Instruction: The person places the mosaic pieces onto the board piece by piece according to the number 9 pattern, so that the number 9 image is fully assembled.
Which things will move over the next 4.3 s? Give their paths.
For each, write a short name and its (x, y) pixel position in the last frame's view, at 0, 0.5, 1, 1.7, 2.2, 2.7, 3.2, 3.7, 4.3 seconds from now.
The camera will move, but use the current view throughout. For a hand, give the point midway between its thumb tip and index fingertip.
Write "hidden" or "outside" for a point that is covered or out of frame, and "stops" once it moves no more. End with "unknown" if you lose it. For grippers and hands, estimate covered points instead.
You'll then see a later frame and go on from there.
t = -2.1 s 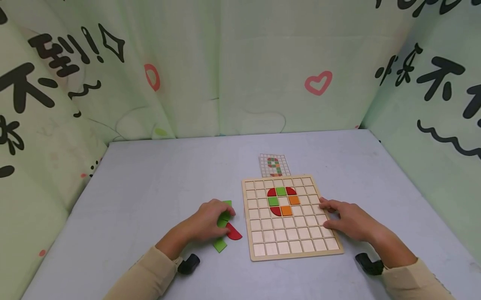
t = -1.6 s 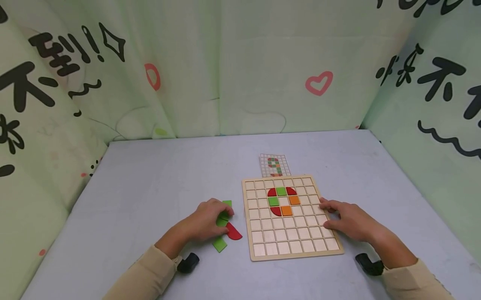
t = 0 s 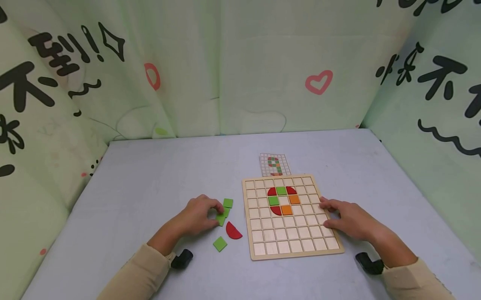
green square tile: (220, 220) (220, 220) (220, 218) (235, 211) (248, 204) (263, 202) (273, 201) (281, 203) (289, 204)
left hand: (228, 217) (226, 217) (226, 218) (241, 210) (254, 203) (268, 200) (279, 199) (286, 201) (294, 203)

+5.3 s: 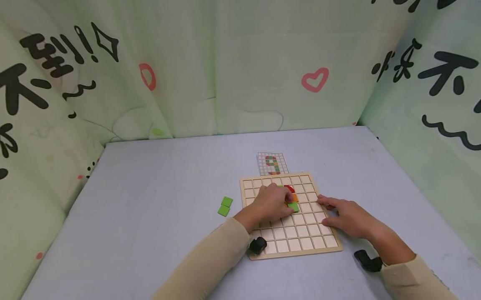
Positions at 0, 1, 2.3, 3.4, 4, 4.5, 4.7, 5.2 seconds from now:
left hand: (297, 204) (300, 208) (294, 196) (262, 189) (244, 191) (236, 195) (235, 196) (234, 198)

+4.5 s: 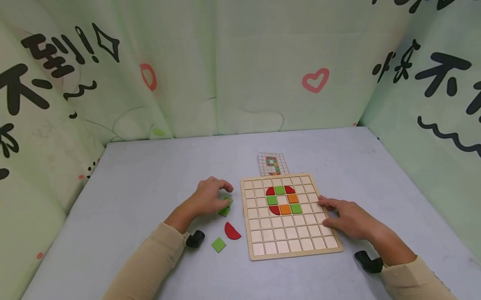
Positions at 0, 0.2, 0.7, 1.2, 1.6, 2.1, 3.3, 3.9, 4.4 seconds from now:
green square tile: (228, 201) (228, 201) (228, 201) (228, 201) (229, 200) (235, 199) (284, 213) (294, 219) (297, 220)
left hand: (237, 195) (236, 196) (235, 199) (234, 199) (234, 199) (241, 198) (288, 212) (298, 219) (302, 220)

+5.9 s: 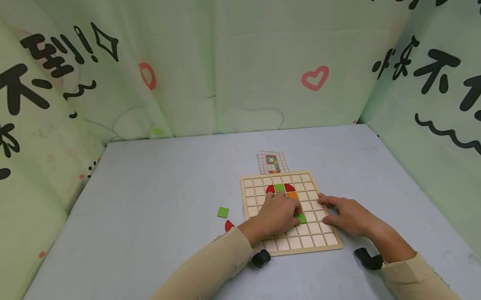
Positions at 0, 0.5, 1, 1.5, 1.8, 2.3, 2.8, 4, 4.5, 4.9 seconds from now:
left hand: (305, 218) (305, 217) (305, 217) (303, 217) (301, 212) (288, 208) (275, 202) (239, 198) (230, 203) (230, 208)

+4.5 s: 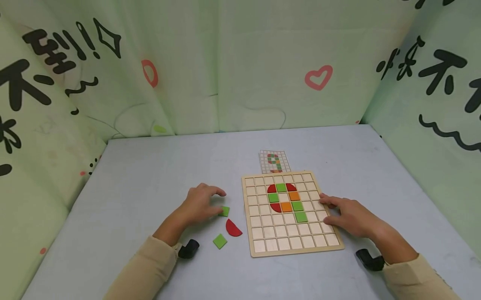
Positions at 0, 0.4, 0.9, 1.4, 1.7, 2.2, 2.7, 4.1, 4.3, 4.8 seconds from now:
green square tile: (225, 212) (224, 211) (223, 208) (225, 207) (229, 207) (242, 209) (259, 214) (287, 223) (293, 223) (302, 224)
left hand: (231, 202) (231, 207) (229, 207) (230, 206) (234, 207) (248, 208) (265, 213) (292, 222) (297, 222) (306, 223)

